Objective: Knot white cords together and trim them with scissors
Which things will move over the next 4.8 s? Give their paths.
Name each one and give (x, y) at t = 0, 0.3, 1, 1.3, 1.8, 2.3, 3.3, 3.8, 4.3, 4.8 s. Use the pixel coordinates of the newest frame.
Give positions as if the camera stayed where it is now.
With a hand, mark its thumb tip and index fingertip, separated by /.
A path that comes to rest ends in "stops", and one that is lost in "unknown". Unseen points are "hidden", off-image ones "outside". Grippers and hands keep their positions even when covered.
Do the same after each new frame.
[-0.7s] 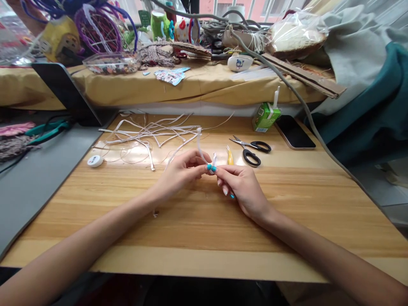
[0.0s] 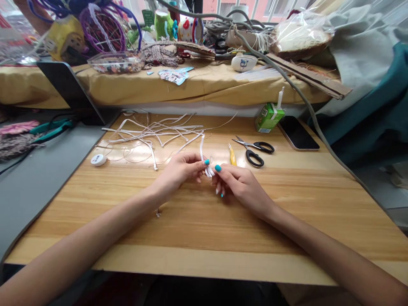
white cord bundle: (208, 169) (209, 170) (216, 169) (215, 169) (215, 174) (217, 175) (214, 169) stops
left hand: (212, 164)/(208, 168) (211, 164)/(207, 167) (207, 171)/(217, 168) (205, 176)/(217, 171) (202, 178)/(216, 173) (205, 181)/(215, 177) (215, 164)/(214, 167) (213, 166)/(217, 164) (209, 166)/(216, 161) (211, 166)/(212, 166)
right hand: (213, 173)/(213, 186) (211, 177)/(206, 180) (218, 167)/(214, 179) (217, 169)/(218, 180) (217, 174)/(212, 176) (218, 175)/(219, 182) (213, 175)/(204, 179) (219, 168)/(215, 182) (221, 167)/(208, 166) (221, 171)/(210, 167)

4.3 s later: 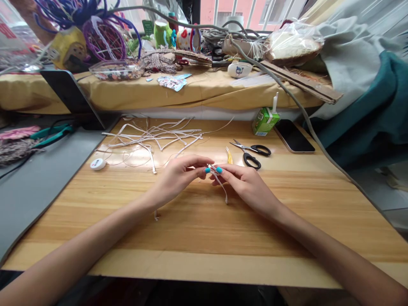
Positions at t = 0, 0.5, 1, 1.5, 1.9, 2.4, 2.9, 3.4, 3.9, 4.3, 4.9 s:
left hand: (206, 169)/(214, 164) (208, 169)/(210, 169) (207, 167)/(209, 167) (206, 168)/(208, 168) (209, 171)/(211, 168) (205, 175)/(204, 174) (205, 175)/(204, 173) (205, 175)/(209, 169) (206, 175)/(205, 173) stops
right hand: (218, 170)/(205, 169) (218, 174)/(208, 170) (222, 173)/(212, 173) (217, 170)/(204, 174) (220, 172)/(210, 172) (217, 179)/(210, 175) (212, 180)/(212, 175) (219, 177)/(217, 178) (216, 178)/(218, 179) (219, 178)/(220, 180) (215, 174)/(211, 171)

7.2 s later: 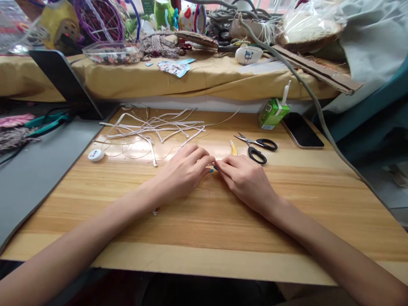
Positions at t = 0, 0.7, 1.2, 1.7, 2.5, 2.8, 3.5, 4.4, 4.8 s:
white cord bundle: (215, 165) (213, 170) (213, 173) (211, 173) (216, 169) (217, 164) (215, 168) (217, 164) (216, 164)
thin tan thread: hidden hidden hidden (124, 118) (219, 187) (235, 207) (233, 205) (226, 204) (218, 179)
left hand: (209, 169)/(211, 164) (205, 167)/(204, 171) (206, 169)/(208, 174) (126, 113)/(123, 120) (209, 168)/(214, 170) (209, 173)/(207, 177) (209, 161)/(211, 165) (218, 166)/(222, 164) (215, 166)/(219, 168)
right hand: (219, 168)/(216, 169) (218, 171)/(211, 178) (215, 175)/(210, 184) (215, 178)/(209, 183) (218, 173)/(210, 178) (221, 170)/(211, 171) (219, 172)/(212, 179) (224, 169)/(213, 171) (223, 169)/(215, 176)

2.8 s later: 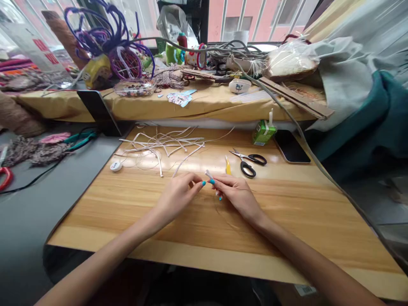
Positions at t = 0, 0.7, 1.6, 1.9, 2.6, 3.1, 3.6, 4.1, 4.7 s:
white cord bundle: (210, 177) (209, 179) (210, 176) (209, 176) (212, 180) (217, 181) (216, 182) (210, 188) (211, 192)
thin tan thread: (223, 212) (222, 211) (216, 209) (210, 189) (206, 193) (214, 191) (217, 178) (218, 177) (215, 178)
left hand: (203, 183)/(202, 187) (204, 174)/(206, 177) (211, 178)/(215, 176) (208, 178)/(212, 179) (206, 183)/(212, 186) (214, 183)/(216, 186) (211, 178)/(208, 184) (204, 182)/(205, 186) (207, 190)/(210, 196)
right hand: (213, 181)/(205, 182) (211, 183)/(207, 189) (215, 181)/(207, 182) (214, 181)/(209, 187) (218, 175)/(216, 187) (220, 174)/(220, 186) (217, 179)/(221, 192) (215, 183)/(218, 197) (217, 186)/(219, 200)

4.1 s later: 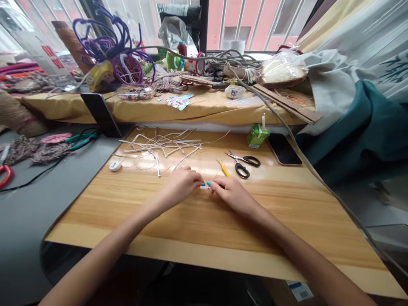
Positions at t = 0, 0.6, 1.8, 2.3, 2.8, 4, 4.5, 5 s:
white cord bundle: (205, 187) (205, 191) (211, 181) (210, 181) (209, 182) (209, 168) (231, 213) (210, 168)
thin tan thread: (213, 177) (210, 177) (215, 187) (216, 178) (212, 185) (203, 180) (217, 194) (206, 179)
left hand: (199, 182)/(201, 186) (202, 190)/(205, 195) (210, 192)/(212, 198) (202, 186)/(204, 194) (206, 186)/(210, 181) (198, 172)/(199, 181) (206, 201)/(213, 210) (200, 173)/(201, 181)
right hand: (210, 182)/(212, 196) (211, 185)/(213, 198) (217, 176)/(217, 188) (213, 185)/(215, 196) (216, 178)/(216, 191) (210, 189)/(213, 193) (220, 179)/(220, 186) (212, 188)/(215, 194)

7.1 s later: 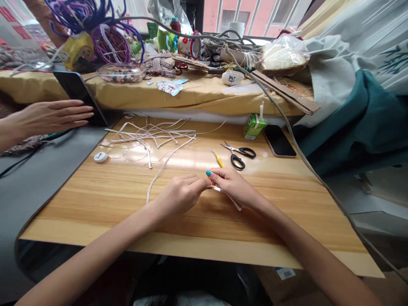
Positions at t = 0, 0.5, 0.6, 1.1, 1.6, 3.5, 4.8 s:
white cord bundle: (222, 191) (212, 180) (204, 175) (206, 172) (222, 178) hidden (231, 178)
thin tan thread: (211, 185) (210, 179) (209, 178) (208, 174) (207, 169) stops
left hand: (205, 185)/(208, 189) (203, 180)/(205, 185) (200, 177)/(201, 184) (206, 176)/(202, 184) (204, 174)/(204, 170) (203, 165)/(203, 160) (204, 170)/(207, 170)
right hand: (207, 173)/(214, 186) (212, 169)/(208, 167) (209, 175)/(206, 175) (209, 173)/(208, 180) (210, 168)/(212, 176) unknown

